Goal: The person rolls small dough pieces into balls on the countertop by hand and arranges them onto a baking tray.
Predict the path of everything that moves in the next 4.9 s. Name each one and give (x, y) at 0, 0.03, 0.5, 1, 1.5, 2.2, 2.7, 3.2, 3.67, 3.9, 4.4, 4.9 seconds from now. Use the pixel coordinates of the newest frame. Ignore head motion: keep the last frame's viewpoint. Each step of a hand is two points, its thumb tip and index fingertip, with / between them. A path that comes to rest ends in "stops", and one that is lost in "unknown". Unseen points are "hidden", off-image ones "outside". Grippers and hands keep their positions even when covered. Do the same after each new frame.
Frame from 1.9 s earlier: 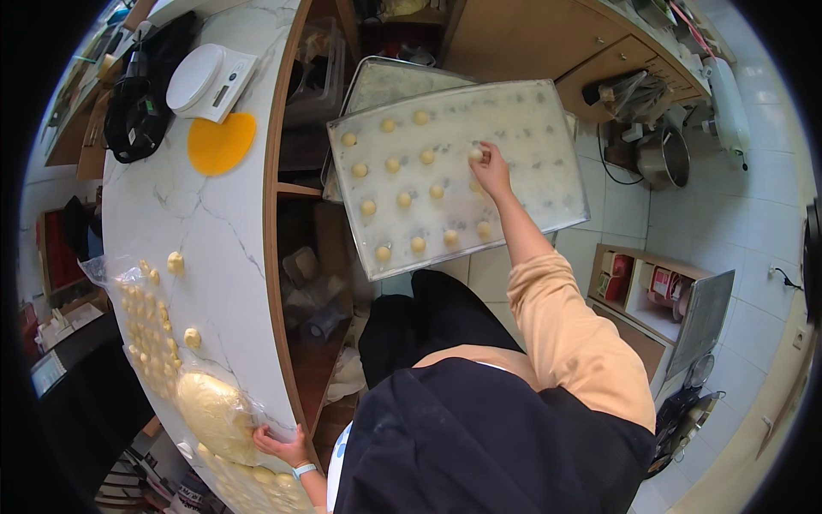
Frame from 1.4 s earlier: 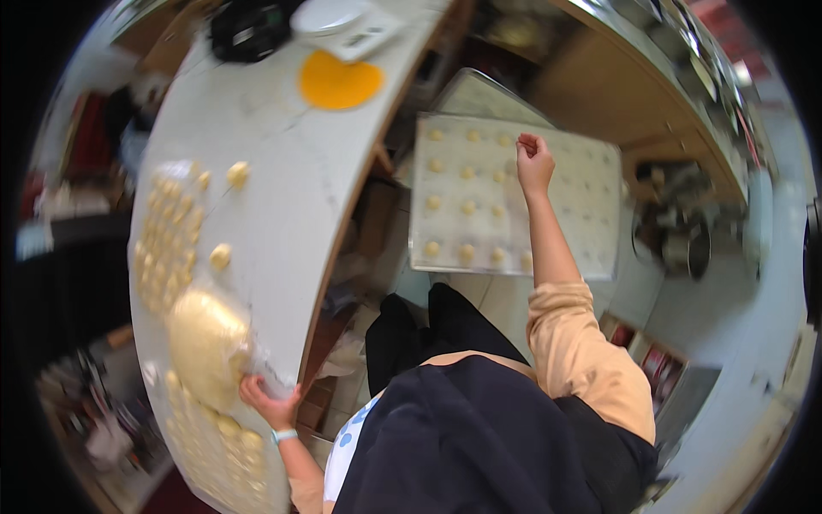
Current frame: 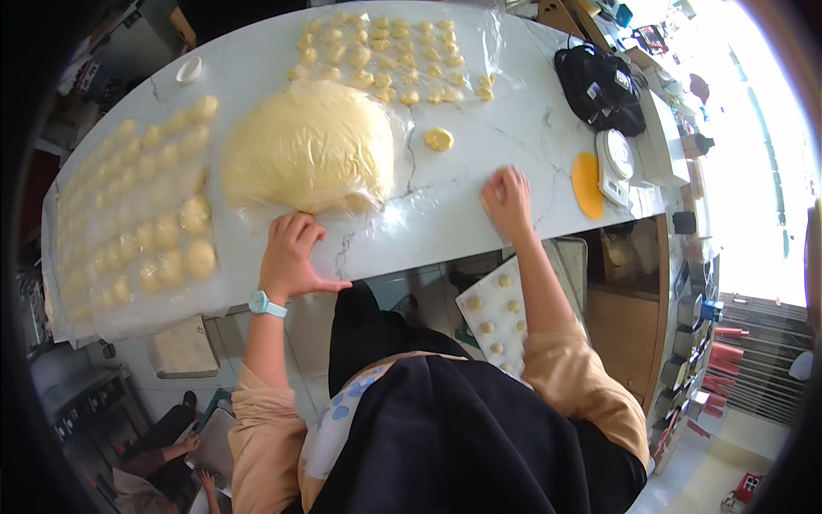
small dough ball: (498, 191) (497, 179) (459, 176) (483, 215) (480, 202) (559, 315) (572, 314) stops
small dough ball: (438, 139) (438, 139) (438, 139) (438, 139) (438, 139) (438, 139) (438, 139) (476, 212) (495, 173) (481, 213) (488, 165) (465, 202)
left hand: (343, 281)/(316, 240) (342, 282)/(316, 240) (342, 283)/(317, 243) (337, 284)/(312, 244) (325, 277)/(302, 239) (294, 272)/(261, 232) (321, 275)/(293, 240) (340, 281)/(307, 248) (348, 278)/(316, 242) (341, 284)/(308, 248) (344, 286)/(311, 251) (340, 290)/(310, 257)
right hand: (477, 186)/(483, 187) (476, 176)/(481, 176) (456, 173)/(460, 168) (466, 203)/(471, 201) (467, 217)/(487, 185) (554, 315)/(561, 316) (531, 200)/(530, 192) (471, 191)/(472, 180) (486, 159)/(490, 157) (465, 202)/(468, 203) (474, 167)/(477, 167) (460, 190)/(464, 190)

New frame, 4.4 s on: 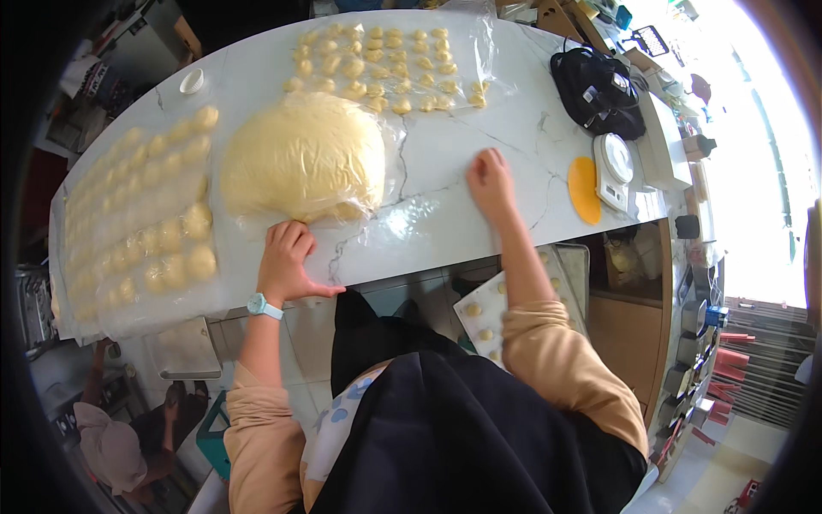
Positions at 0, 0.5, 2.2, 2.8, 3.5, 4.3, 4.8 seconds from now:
small dough ball: (483, 172) (459, 208) hidden hidden hidden hidden hidden
small dough ball: hidden hidden hidden hidden (310, 77) (284, 81) (404, 211)
left hand: (339, 291)/(308, 257) (336, 295)/(306, 263) (311, 281)/(285, 251) (266, 218)/(255, 221) (319, 88)/(313, 74) (291, 86)/(296, 56) (405, 224)/(430, 165)
right hand: (469, 174)/(472, 175) (455, 197)/(458, 198) (551, 322)/(560, 318) (286, 97)/(291, 95) (318, 101)/(323, 99) (326, 89)/(328, 69) (498, 177)/(504, 163)

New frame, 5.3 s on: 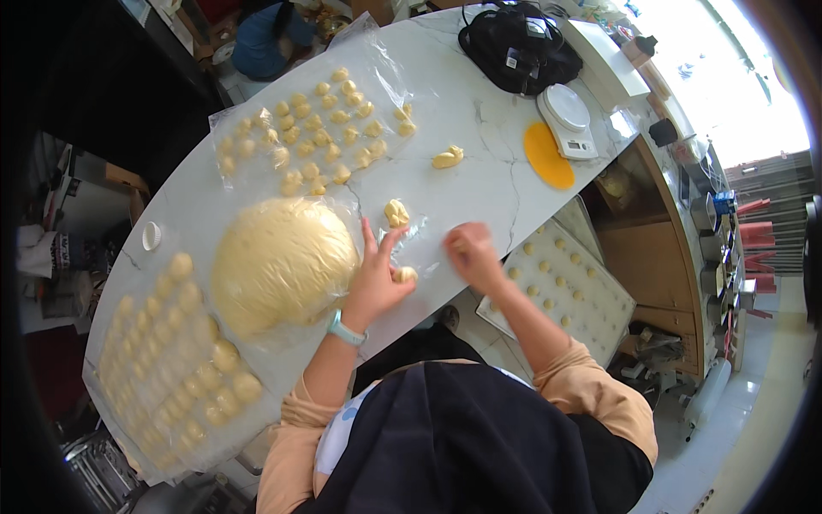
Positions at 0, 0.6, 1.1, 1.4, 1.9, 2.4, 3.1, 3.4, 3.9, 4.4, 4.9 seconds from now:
small dough ball: (461, 247) (437, 218) (480, 235) (453, 243) (480, 217) (485, 231) (577, 355) (579, 336) hidden hidden hidden
small dough ball: (405, 275) (406, 264) (406, 266) (406, 266) (406, 266) (406, 266) (406, 266) (406, 266) (406, 266) (448, 183) (444, 248)
left hand: (411, 279)/(402, 223) (429, 298)/(419, 262) (393, 340)/(397, 307) (393, 335)/(398, 305) (393, 336)/(398, 307) (383, 332)/(385, 306) (352, 321)/(355, 300) (354, 324)/(357, 300) (380, 328)/(372, 305) (399, 326)/(382, 299) (394, 330)/(377, 304)
right hand: (441, 235)/(443, 228) (435, 211)/(436, 206) (454, 231)/(458, 228) (441, 233)/(443, 229) (454, 211)/(455, 208) (465, 238)/(466, 211) (563, 353)/(572, 353) (564, 336)/(575, 332) (469, 256)/(469, 248) (434, 196)/(440, 192) (435, 236)/(438, 232)

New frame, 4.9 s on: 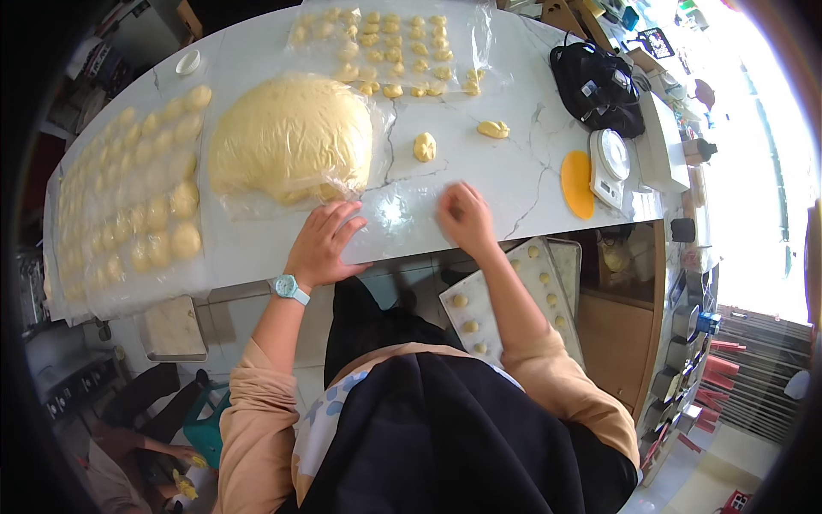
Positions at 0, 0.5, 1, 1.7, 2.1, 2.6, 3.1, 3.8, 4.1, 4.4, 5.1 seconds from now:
small dough ball: (455, 208) (500, 191) (462, 173) (490, 208) (472, 198) (523, 343) (544, 358) stops
small dough ball: (425, 146) (425, 146) (425, 146) (425, 146) (425, 146) (425, 146) (425, 146) (455, 195) (432, 169) (470, 152) (490, 177)
left hand: (365, 260)/(365, 221) (367, 256)/(367, 219) (369, 257)/(367, 219) (365, 259)/(362, 222) (358, 255)/(356, 217) (336, 244)/(339, 207) (332, 243)/(332, 207) (369, 262)/(361, 226) (380, 260)/(375, 232) stops
right hand: (452, 193)/(456, 191) (481, 183)/(486, 184) (458, 179)/(460, 173) (472, 202)/(474, 197) (465, 206)/(489, 177) (521, 340)/(522, 333) (539, 358)/(551, 357) (441, 190)/(445, 181) (432, 168)/(440, 163) (460, 152)/(463, 149) (475, 170)/(478, 167)

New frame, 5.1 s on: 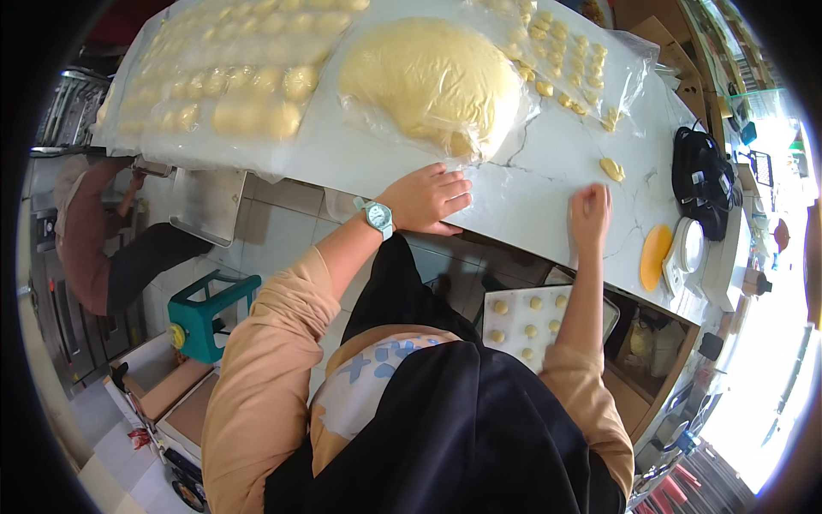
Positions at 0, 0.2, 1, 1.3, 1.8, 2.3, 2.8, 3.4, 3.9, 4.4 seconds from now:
small dough ball: (587, 206) (541, 212) (561, 220) (566, 245) (549, 396) hidden hidden hidden hidden hidden
small dough ball: (613, 168) (613, 168) (613, 168) (613, 168) (613, 168) (613, 168) (615, 167) (558, 223) (591, 194) (559, 184)
left hand: (454, 228)/(464, 198) (451, 230)/(461, 200) (438, 223)/(445, 194) (427, 204)/(435, 180) (407, 176)/(406, 160) (410, 192)/(407, 173) (445, 217)/(440, 190) (446, 223)/(445, 189) (453, 230)/(452, 193) (454, 230)/(453, 195)
right hand: (574, 193)/(578, 192) (541, 197)/(547, 197) (535, 213)/(551, 202) (543, 246)/(564, 229) (546, 389)/(548, 394) (574, 377)/(583, 377) (611, 165)/(613, 156) (547, 207)/(553, 208) (578, 187)/(582, 190) (556, 181)/(560, 181)

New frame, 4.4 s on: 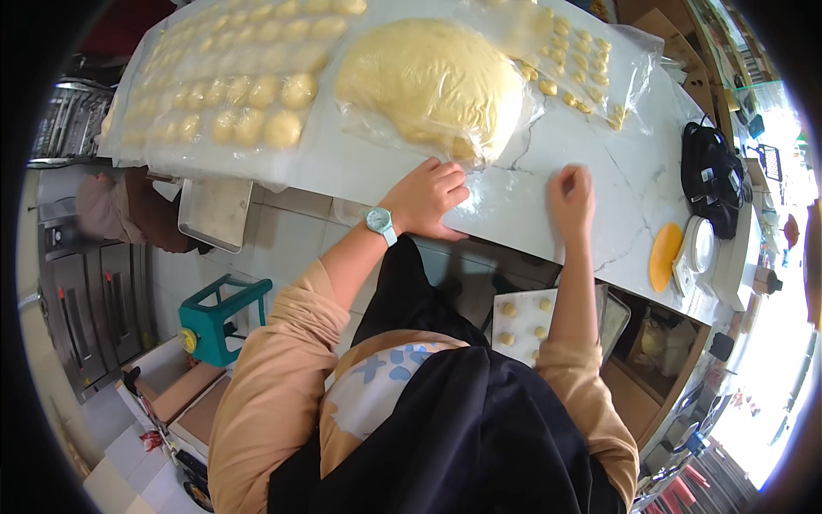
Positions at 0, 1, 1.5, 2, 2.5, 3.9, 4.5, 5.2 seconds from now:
small dough ball: (568, 186) (598, 217) (589, 189) (593, 213) (579, 187) (516, 344) (513, 346) (507, 423)
left hand: (460, 236)/(458, 200) (460, 234)/(456, 199) (461, 233)/(454, 206) (461, 233)/(451, 205) (461, 232)/(450, 205) (452, 223)/(445, 202) (429, 200)/(417, 184) (424, 186)/(404, 165)
right hand: (564, 183)/(568, 183) (586, 205)/(590, 202) (579, 187)/(583, 184) (576, 201)/(595, 189) (568, 185)/(572, 181) (520, 346)/(519, 331) (512, 348)/(514, 333) (505, 420)/(509, 426)

